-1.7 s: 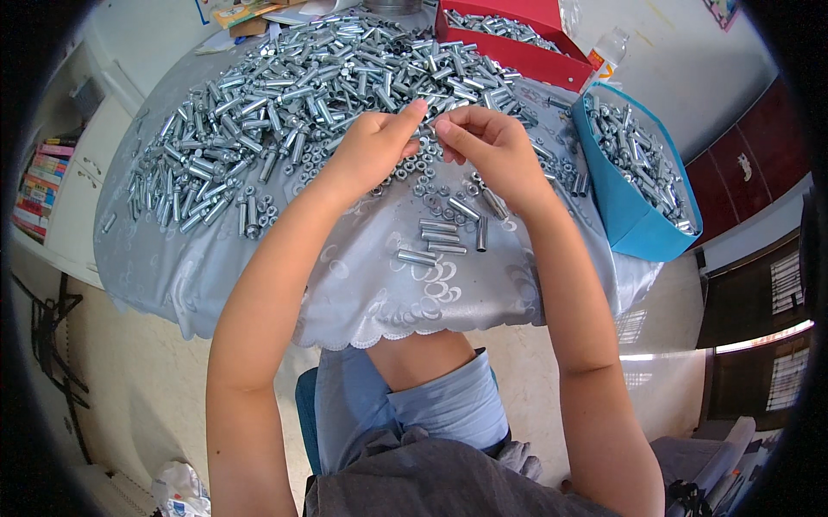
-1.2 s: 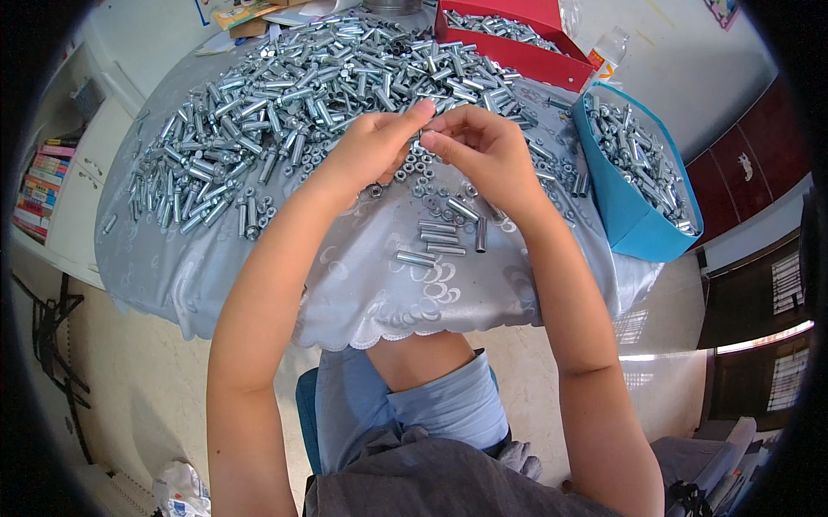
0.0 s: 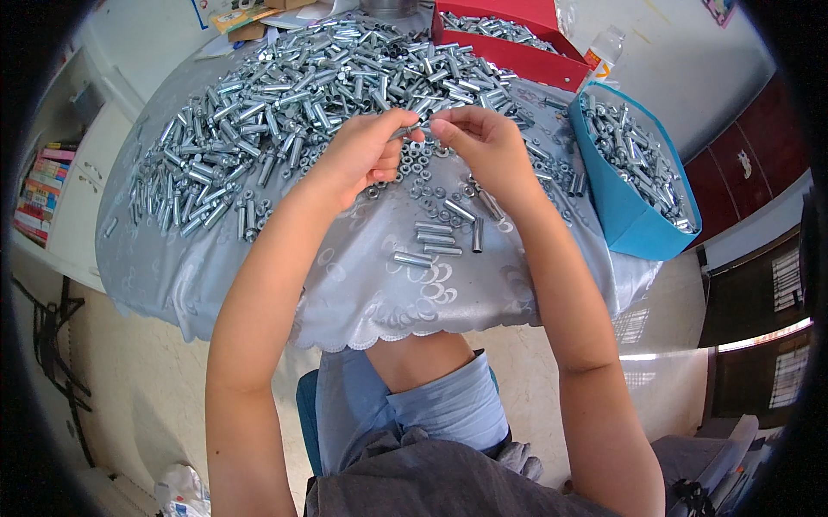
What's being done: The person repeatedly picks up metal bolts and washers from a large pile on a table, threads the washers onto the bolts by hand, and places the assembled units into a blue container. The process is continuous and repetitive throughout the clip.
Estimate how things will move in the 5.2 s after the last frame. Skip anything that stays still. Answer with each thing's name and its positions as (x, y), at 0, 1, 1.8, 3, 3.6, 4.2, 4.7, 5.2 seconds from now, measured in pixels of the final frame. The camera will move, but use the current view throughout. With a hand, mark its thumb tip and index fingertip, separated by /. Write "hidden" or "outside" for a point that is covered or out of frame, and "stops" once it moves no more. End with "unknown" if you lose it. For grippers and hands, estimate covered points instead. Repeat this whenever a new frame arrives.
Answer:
left hand: (413, 114)/(410, 139) (411, 103)/(411, 128) (407, 97)/(407, 123) (404, 99)/(408, 127) (406, 96)/(409, 125) (416, 103)/(416, 130) (420, 105)/(418, 133) (426, 111)/(424, 133)
right hand: (434, 129)/(435, 128) (430, 135)/(428, 124) (429, 131)/(426, 129) (422, 142)/(430, 143) (425, 144)/(431, 133) (422, 149)/(429, 144) (419, 143)/(424, 160) (416, 161)/(419, 159)

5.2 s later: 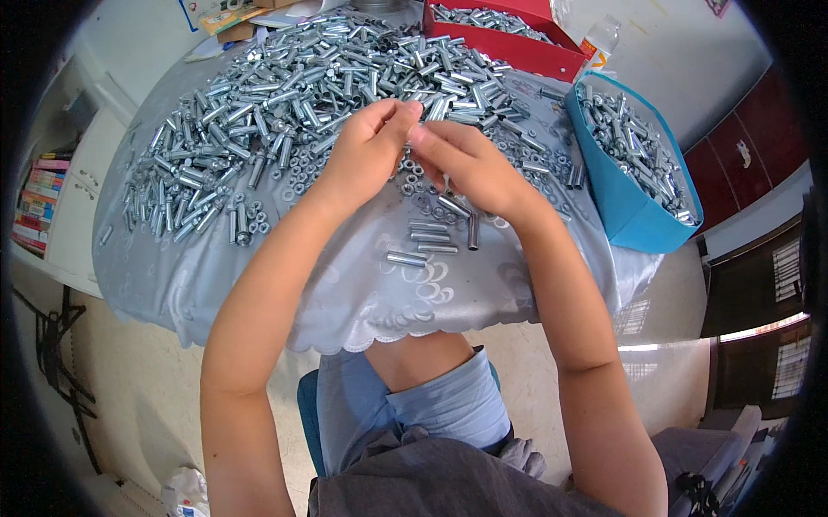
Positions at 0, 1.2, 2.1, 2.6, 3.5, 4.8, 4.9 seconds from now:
steel threaded bolt: hidden hidden hidden hidden (342, 121) (370, 95) (370, 96)
steel tube sleeve: hidden hidden hidden hidden (422, 140) (412, 114) (411, 115)
left hand: (417, 105)/(416, 128) (406, 102)/(405, 109) (449, 179)/(410, 204) (312, 52)/(354, 78) (335, 125)/(334, 115) (387, 92)/(382, 78) (388, 93)/(387, 81)
right hand: (408, 157)/(412, 154) (418, 117)/(427, 160) (514, 63)/(506, 103) (501, 68)/(498, 104) (432, 150)/(428, 140) (423, 133)/(425, 116) (423, 132)/(424, 117)

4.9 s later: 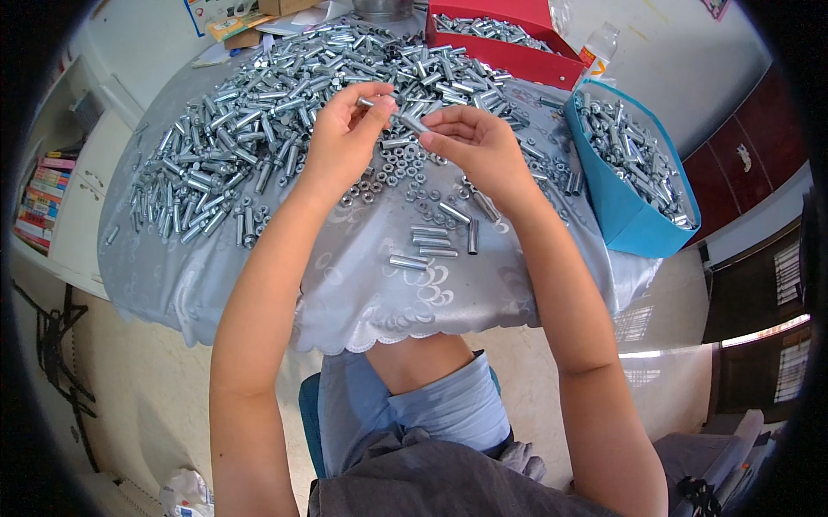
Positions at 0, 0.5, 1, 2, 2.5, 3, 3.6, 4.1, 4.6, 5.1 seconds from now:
steel threaded bolt: (375, 106) (402, 126) (388, 127) hidden hidden (410, 134) (411, 136) (413, 134) (410, 127) (407, 119)
steel tube sleeve: (414, 124) (435, 133) (405, 131) hidden hidden hidden hidden hidden hidden hidden
flat steel washer: hidden hidden hidden (420, 195) (420, 193) (426, 130) (423, 133) (423, 128) (416, 126) (408, 123)
left hand: (392, 103)/(391, 91) (420, 123)/(421, 123) (415, 114)/(410, 136) (388, 94)/(387, 126) (395, 97)/(391, 131) (411, 113)/(395, 142) (410, 119)/(408, 142) (416, 114)/(405, 145) (429, 113)/(417, 148) (407, 106)/(411, 130)
right hand: (425, 141)/(427, 126) (422, 139)/(422, 123) (423, 134)/(428, 133) (424, 204)/(426, 192) (427, 205)/(422, 190) (434, 134)/(431, 124) (431, 135)/(424, 125) (433, 129)/(431, 129) (431, 128)/(430, 124) (442, 122)/(438, 118)

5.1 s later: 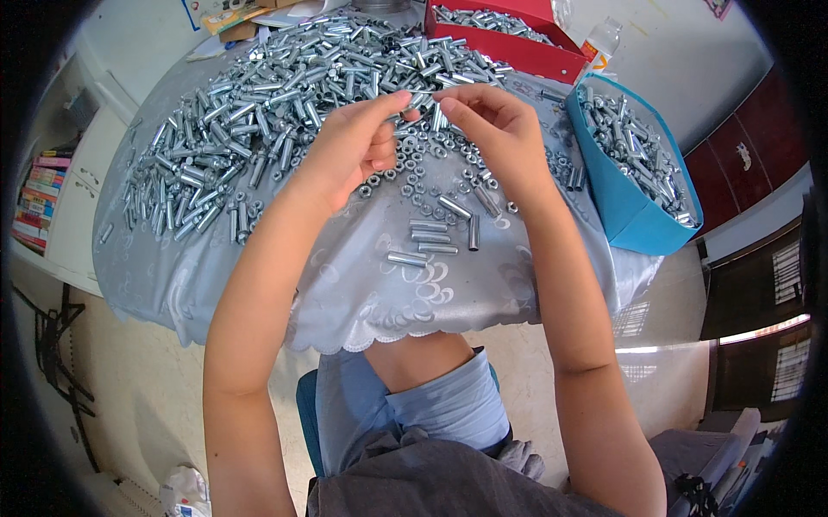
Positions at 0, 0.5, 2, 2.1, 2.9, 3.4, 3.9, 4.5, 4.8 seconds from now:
steel threaded bolt: (405, 110) (390, 115) (411, 130) (410, 130) (412, 133) (410, 138) (409, 138) (406, 145) (411, 153)
steel tube sleeve: hidden (384, 118) hidden hidden (404, 134) (402, 139) (401, 139) (400, 145) (404, 154)
small steel washer: hidden (430, 145) (422, 127) (422, 127) (426, 128) (429, 130) (427, 130) (423, 139) (427, 148)
left hand: (405, 96)/(409, 121) (397, 99)/(399, 120) (414, 115)/(395, 138) (415, 114)/(395, 138) (420, 114)/(409, 140) (418, 114)/(412, 141) (419, 116)/(406, 140) (415, 119)/(404, 145) (426, 121)/(402, 168)
right hand: (441, 113)/(437, 109) (437, 154)/(435, 143) (430, 135)/(434, 128) (430, 135)/(434, 129) (435, 124)/(431, 120) (437, 123)/(432, 121) (435, 128)/(432, 121) (427, 137)/(432, 135) (427, 147)/(433, 145)

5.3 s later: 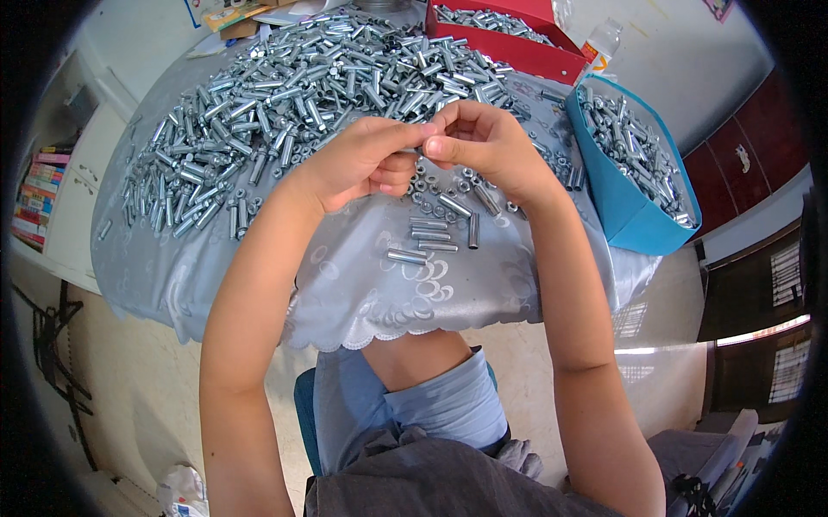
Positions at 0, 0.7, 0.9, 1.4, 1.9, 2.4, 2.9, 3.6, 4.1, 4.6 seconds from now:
steel threaded bolt: (407, 141) (401, 131) (393, 121) (375, 110) (380, 113) (384, 116) (400, 126) (407, 125) (404, 121) (402, 116)
steel tube sleeve: (400, 143) (393, 132) (387, 124) (368, 112) (374, 116) (378, 118) (394, 127) (402, 127) (400, 121) (396, 116)
flat steel washer: hidden (408, 128) (400, 119) (381, 106) (388, 109) (392, 112) (408, 124) hidden hidden (413, 116)
small steel washer: (421, 138) (412, 127) (404, 118) (385, 103) hidden hidden hidden hidden hidden hidden
steel hex nut: hidden hidden hidden hidden hidden (417, 177) (415, 122) (420, 119) stops
left hand: (427, 127)/(417, 159) (411, 114)/(402, 139) (406, 101)/(397, 131) (382, 89)/(384, 111) (389, 95)/(388, 115) (391, 99)/(396, 119) (406, 108)/(391, 130) (408, 100)/(400, 125) (400, 95)/(406, 113) (395, 91)/(402, 108)
right hand: (427, 146)/(431, 137) (448, 122)/(451, 104) (448, 124)/(444, 97) (427, 168)/(411, 143) (433, 190)/(429, 172) (424, 184)/(424, 167) (422, 134)/(424, 116) (427, 130)/(426, 113) (425, 125)/(429, 121) (422, 130)/(427, 112)

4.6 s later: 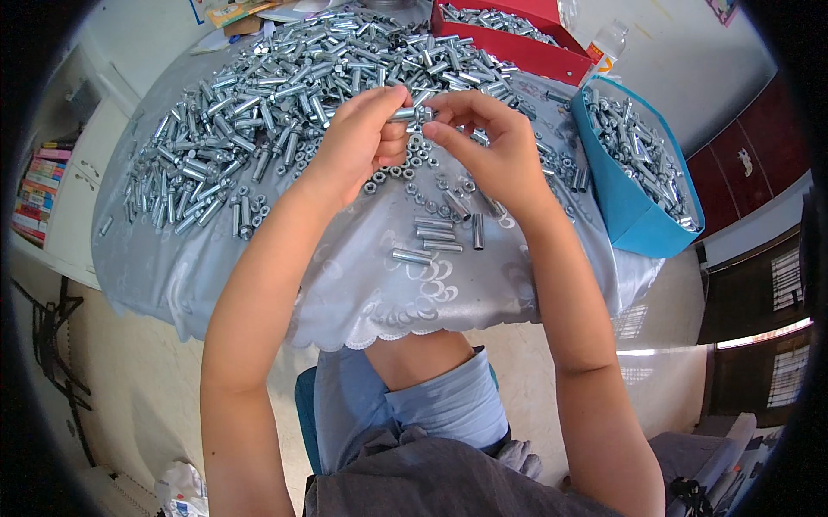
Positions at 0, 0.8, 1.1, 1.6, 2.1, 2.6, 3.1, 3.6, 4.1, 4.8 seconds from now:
steel threaded bolt: (409, 114) (414, 121) (417, 125) (416, 124) (414, 122) (414, 126) (419, 132) (426, 126) (427, 119) (430, 163)
steel tube sleeve: (402, 114) (407, 121) (410, 125) (411, 123) (411, 122) (411, 126) (418, 132) (406, 126) (419, 119) (430, 161)
left hand: (401, 89)/(408, 105) (408, 96)/(414, 115) (412, 100)/(415, 121) (412, 98)/(418, 116) (412, 97)/(417, 116) (413, 100)/(419, 119) (419, 105)/(425, 124) (433, 111)/(434, 111) (422, 100)/(425, 108) (460, 185)/(454, 181)
right hand: (429, 128)/(434, 110) (432, 133)/(442, 116) (433, 135)/(441, 114) (431, 136)/(442, 114) (430, 135)/(441, 120) (431, 141)/(440, 126) (431, 132)/(442, 145) (449, 101)/(453, 146) (442, 110)/(453, 146) (486, 79)/(490, 111)

